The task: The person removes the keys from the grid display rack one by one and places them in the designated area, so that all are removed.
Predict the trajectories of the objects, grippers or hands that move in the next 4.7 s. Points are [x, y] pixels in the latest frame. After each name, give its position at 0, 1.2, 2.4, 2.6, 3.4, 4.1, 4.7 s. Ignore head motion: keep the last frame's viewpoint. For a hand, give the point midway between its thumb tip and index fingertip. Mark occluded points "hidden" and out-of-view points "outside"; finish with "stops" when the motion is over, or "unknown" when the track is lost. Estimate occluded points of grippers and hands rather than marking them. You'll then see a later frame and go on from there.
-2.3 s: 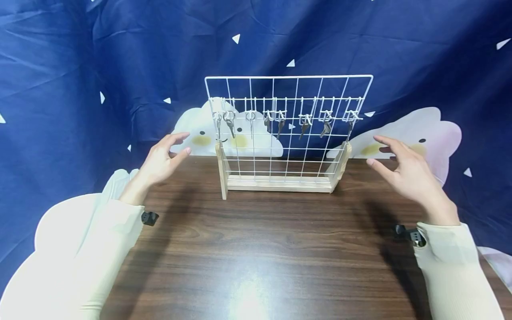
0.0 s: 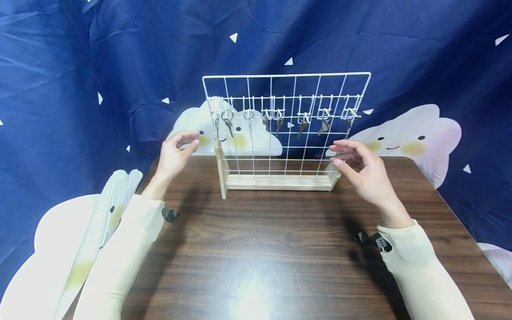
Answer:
left hand: [204, 138] [218, 143] [222, 142] stops
right hand: [339, 152] [311, 154] [280, 152] [274, 152] [256, 148] [242, 143] [234, 138]

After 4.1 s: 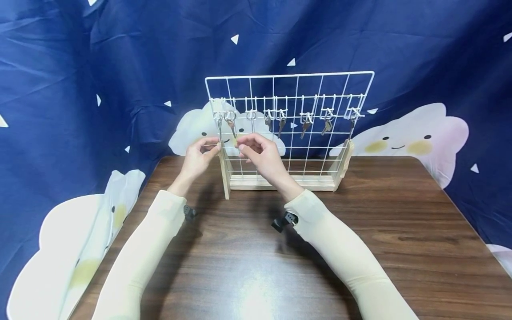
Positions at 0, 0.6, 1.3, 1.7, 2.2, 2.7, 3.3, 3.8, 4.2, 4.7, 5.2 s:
silver key with small ring: [219, 124] [219, 124] [219, 124] [219, 124] [219, 124] [218, 124] [217, 124] [215, 127] [214, 130] [218, 141] [225, 153]
right hand: [245, 144] [237, 139] [229, 132] [227, 130] [227, 128] [225, 126] [224, 127] [224, 128] [223, 128] [225, 135] [234, 149]

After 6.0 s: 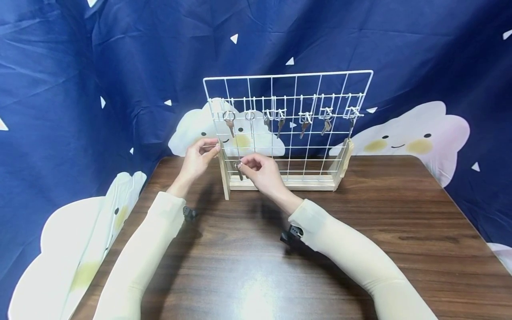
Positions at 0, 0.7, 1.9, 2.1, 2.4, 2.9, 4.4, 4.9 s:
silver key with small ring: [239, 171] [245, 186] [243, 210] [244, 211] [245, 213] [245, 215] [247, 219] [247, 219]
right hand: [245, 165] [249, 177] [250, 203] [251, 205] [253, 208] [254, 211] [256, 212] [253, 203]

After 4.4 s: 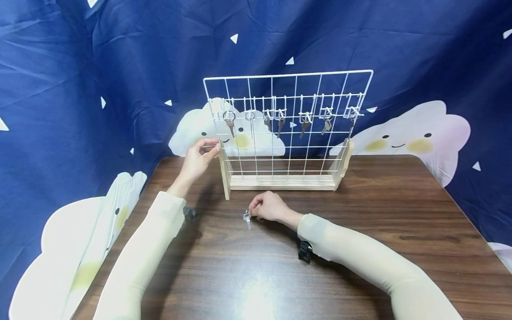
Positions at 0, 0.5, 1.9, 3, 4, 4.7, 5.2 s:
right hand: [256, 212] [253, 203] [244, 165] [241, 138] [238, 127] [233, 126] [232, 126]

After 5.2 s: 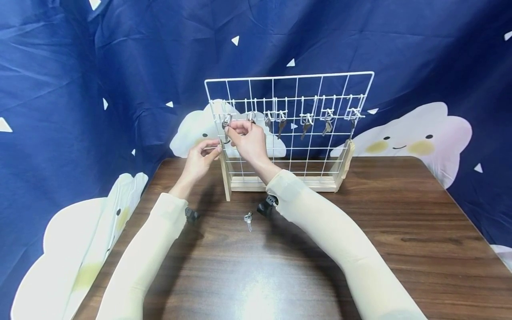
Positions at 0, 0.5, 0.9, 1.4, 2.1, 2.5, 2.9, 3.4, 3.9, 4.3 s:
silver key with large ring: [226, 126] [226, 127] [225, 128] [225, 129] [225, 133] [228, 141] [236, 152] [245, 168] [253, 182] [255, 192]
right hand: [233, 128] [234, 128] [232, 127] [233, 129] [233, 132] [236, 139] [244, 150] [254, 166] [261, 179] [263, 190]

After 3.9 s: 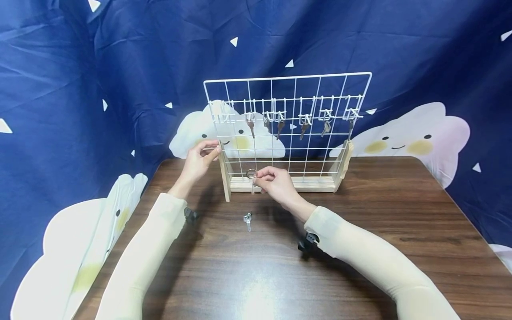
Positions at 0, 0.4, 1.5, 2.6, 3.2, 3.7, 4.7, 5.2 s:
silver key with large ring: [252, 182] [255, 193] [255, 214] [255, 218] stops
right hand: [260, 179] [263, 190] [263, 212] [264, 215] [266, 215] [264, 207] [256, 184] [256, 169]

